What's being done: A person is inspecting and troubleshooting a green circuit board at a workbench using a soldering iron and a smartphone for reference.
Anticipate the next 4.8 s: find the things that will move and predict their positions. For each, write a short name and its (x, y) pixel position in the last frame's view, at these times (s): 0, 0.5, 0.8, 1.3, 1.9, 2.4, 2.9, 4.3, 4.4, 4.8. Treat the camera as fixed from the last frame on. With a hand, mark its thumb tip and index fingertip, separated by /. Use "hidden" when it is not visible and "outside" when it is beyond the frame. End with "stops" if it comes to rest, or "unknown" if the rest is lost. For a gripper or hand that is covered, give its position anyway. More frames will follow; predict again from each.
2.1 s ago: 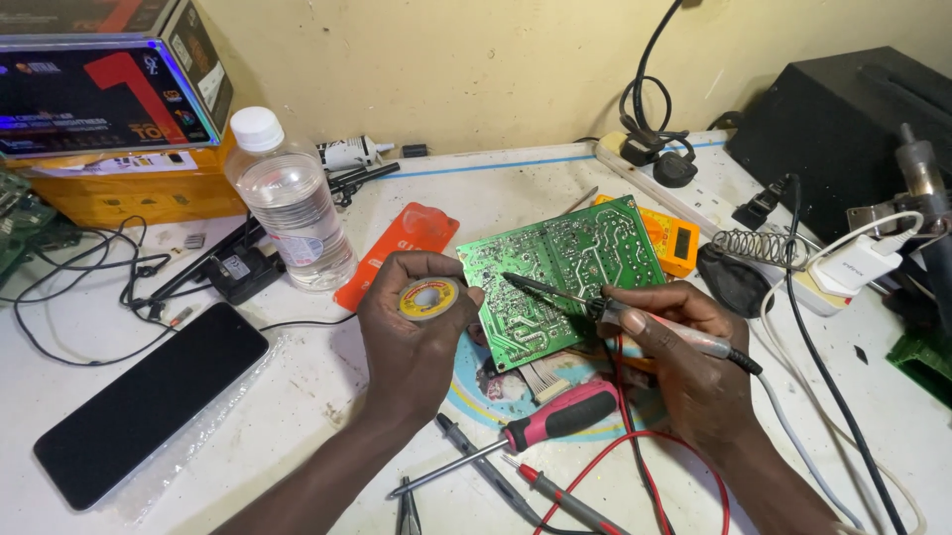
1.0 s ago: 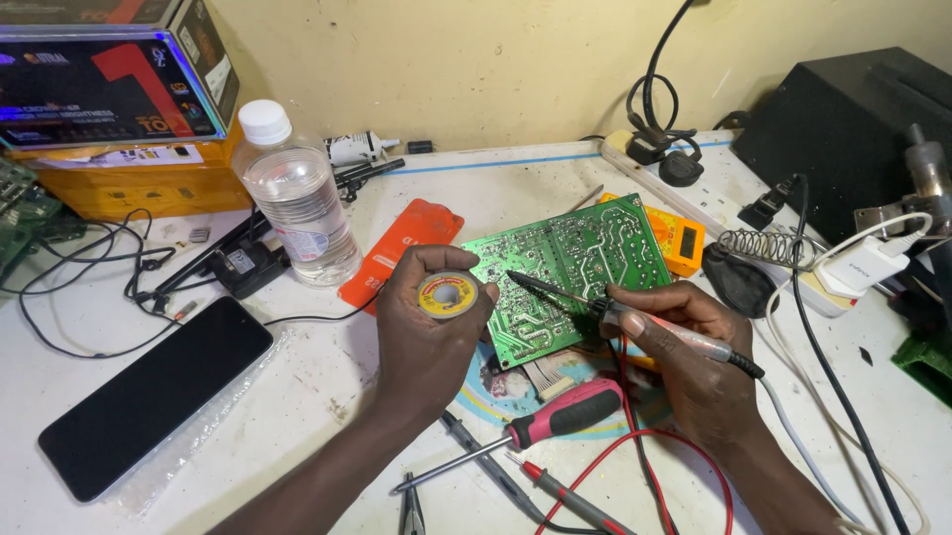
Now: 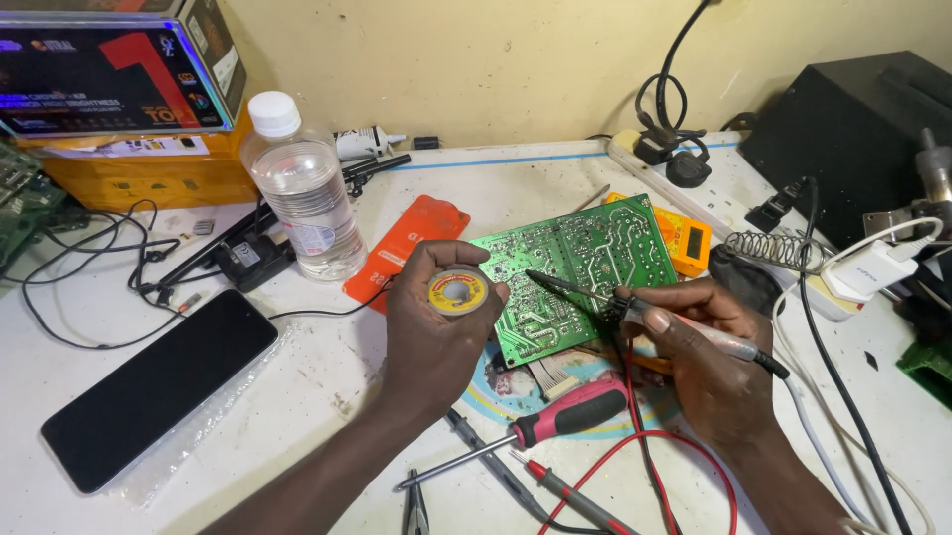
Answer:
soldering iron: (657, 318) (653, 318) (652, 319) (652, 317) (653, 316) (654, 316) (659, 314) (654, 359) (651, 358) (664, 328)
solder spool with yellow label: (457, 291) (465, 293) (468, 293) (470, 291) (472, 290) (473, 290) (459, 292) (471, 305) stops
right hand: (654, 318)/(644, 300) (648, 321)/(642, 299) (646, 324)/(641, 300) (648, 319)/(640, 297) (645, 326)/(640, 297) (644, 332)/(639, 293) (651, 329)/(645, 293) (626, 359)/(617, 325) (622, 362)/(613, 329) (646, 343)/(651, 297)

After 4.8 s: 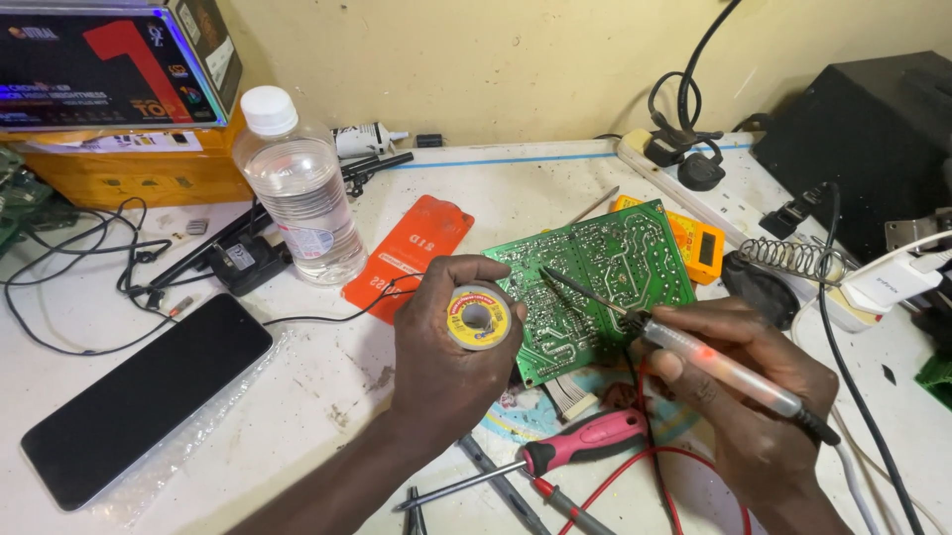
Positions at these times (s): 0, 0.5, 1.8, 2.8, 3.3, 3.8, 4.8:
soldering iron: (681, 345) (673, 346) (787, 295) (765, 307) (783, 294) (850, 292) (923, 295)
solder spool with yellow label: (478, 317) (472, 314) (467, 306) (446, 294) (445, 294) (413, 255) (426, 280)
left hand: (524, 305)/(501, 279) (518, 306)/(495, 275) (516, 299)/(490, 271) (498, 289)/(470, 265) (497, 287)/(469, 264) (443, 262)/(424, 226) (458, 261)/(434, 234)
right hand: (662, 360)/(667, 311) (652, 364)/(650, 318) (801, 313)/(778, 274) (754, 313)/(735, 277) (802, 324)/(773, 267) (838, 289)/(824, 255) (940, 271)/outside

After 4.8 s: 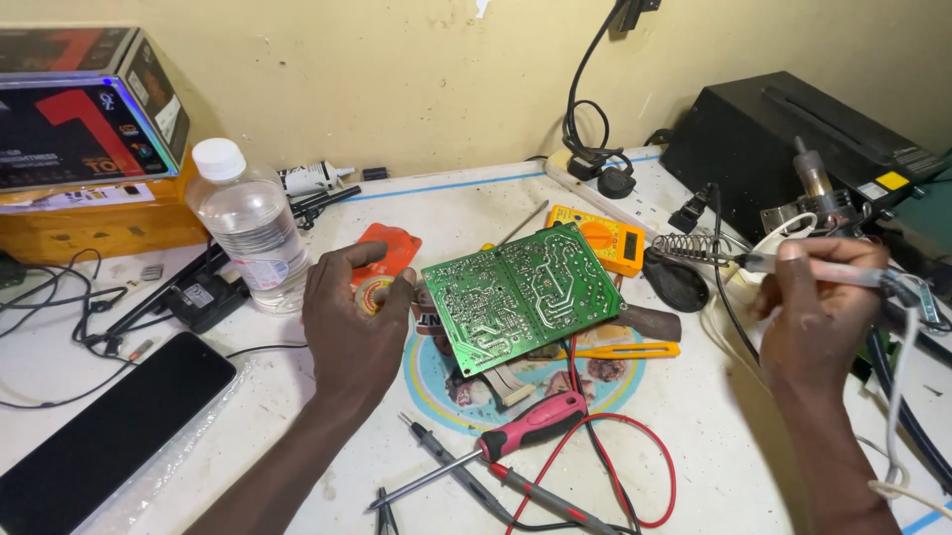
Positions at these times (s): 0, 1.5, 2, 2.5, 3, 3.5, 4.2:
green circuit board: (519, 297) (517, 293) (538, 265) (535, 264) (555, 254) (548, 258) (545, 260)
soldering iron: (788, 266) (726, 254) stops
left hand: (405, 276)/(382, 254) (460, 344)/(449, 300) (486, 348)/(451, 283) (477, 350)/(475, 314) (478, 363)/(482, 329) (471, 352)/(480, 314) (470, 357)/(475, 314)
right hand: (787, 244)/(812, 251) (592, 247)/(603, 223) (578, 269)/(582, 226) (537, 295)/(542, 256) (554, 296)/(586, 229) (542, 342)/(586, 234) (539, 340)/(575, 231)

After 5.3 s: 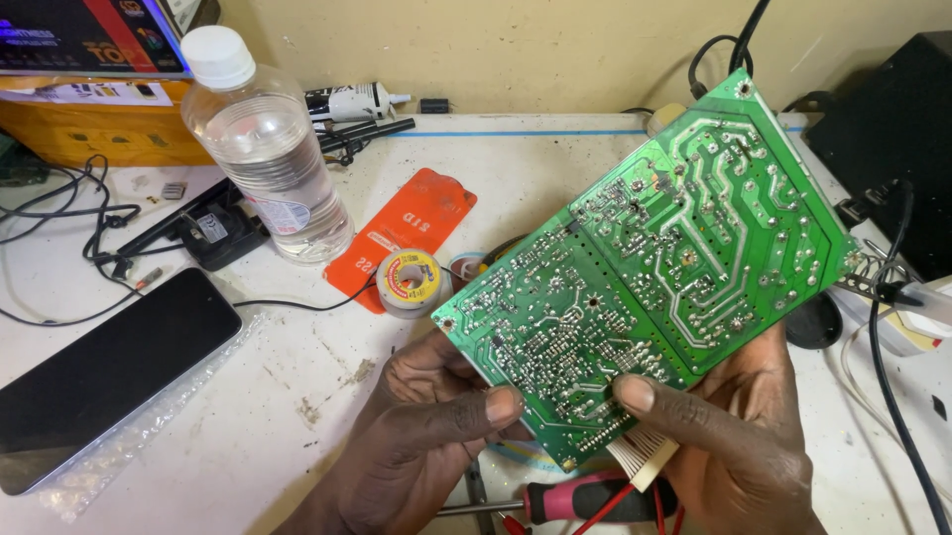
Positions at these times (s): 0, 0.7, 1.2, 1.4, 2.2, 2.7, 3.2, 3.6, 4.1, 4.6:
green circuit board: (646, 272) (647, 272) (646, 273) (643, 273) (628, 287) stops
left hand: (512, 398)/(530, 323) (513, 400)/(533, 313) (514, 400)/(529, 301) (513, 397)/(526, 298) (505, 412)/(538, 348) (508, 419)/(544, 349) (508, 425)/(532, 350) (507, 429)/(531, 343) (505, 426)/(548, 350) (507, 427)/(541, 338)
right hand: (633, 378)/(700, 236) (641, 373)/(705, 239) (638, 379)/(697, 238) (636, 376)/(690, 239) (654, 377)/(671, 253) (657, 372)/(664, 243) (656, 374)/(655, 245) (661, 377)/(661, 246) (653, 380)/(670, 247) (658, 377)/(670, 252)

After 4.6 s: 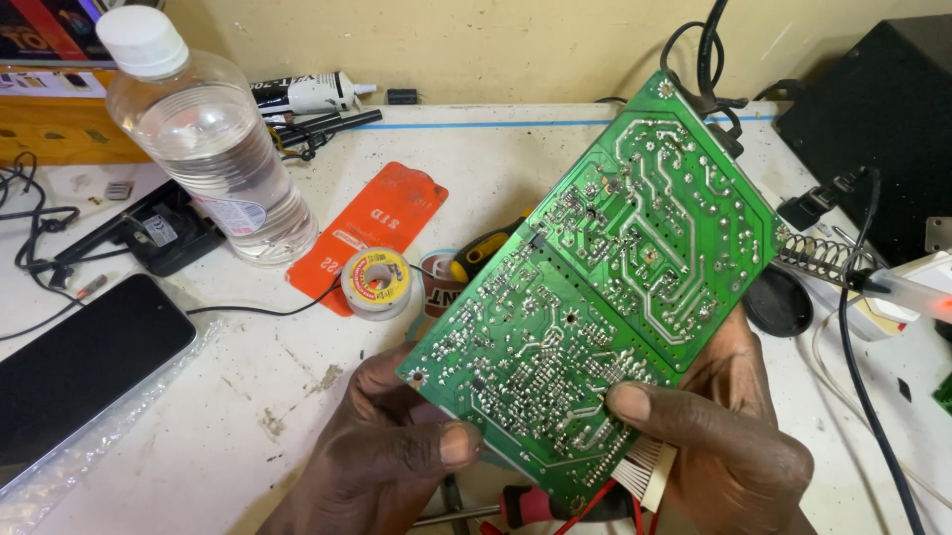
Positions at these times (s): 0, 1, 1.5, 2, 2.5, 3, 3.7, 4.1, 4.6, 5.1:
green circuit board: (595, 294) (586, 305) (579, 309) (586, 312) (592, 332) (597, 350) (600, 347) stops
left hand: (468, 443)/(507, 343) (478, 464)/(470, 427) (478, 474)/(451, 437) (475, 494)/(501, 385) (467, 448)/(526, 335) (509, 478)/(567, 356) (503, 460)/(562, 335) (497, 464)/(557, 330) (501, 464)/(536, 326) (510, 467)/(558, 328)
right hand: (628, 382)/(641, 247) (638, 387)/(608, 253) (644, 379)/(605, 246) (646, 383)/(618, 249) (665, 415)/(602, 263) (673, 432)/(596, 258) (680, 434)/(597, 254) (674, 426)/(608, 243) (668, 422)/(605, 247) (708, 361)/(609, 246)

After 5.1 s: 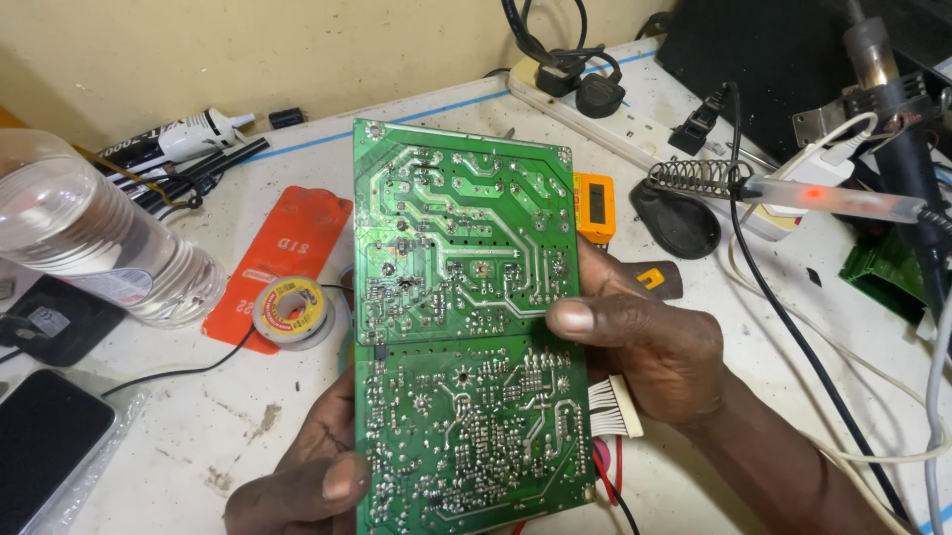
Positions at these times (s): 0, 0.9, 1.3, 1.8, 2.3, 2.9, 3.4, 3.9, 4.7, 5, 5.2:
green circuit board: (470, 325) (468, 324) (467, 325) (466, 327) (467, 328) (467, 326) (469, 324) (480, 309) (476, 311) (477, 311) (469, 298)
left hand: (372, 476)/(444, 321) (352, 458)/(428, 316) (354, 458)/(429, 319) (350, 463)/(429, 314) (354, 463)/(430, 317) (354, 461)/(426, 323) (353, 450)/(429, 321) (351, 439)/(426, 316) (352, 423)/(416, 327) (349, 425)/(416, 316) (335, 397)/(397, 300)
right hand: (566, 319)/(482, 228) (551, 308)/(475, 220) (550, 314)/(479, 228) (548, 319)/(480, 231) (545, 317)/(481, 233) (546, 315)/(480, 229) (548, 303)/(479, 231) (567, 268)/(499, 204) (557, 269)/(491, 202) (555, 270)/(491, 207) (544, 266)/(491, 213)

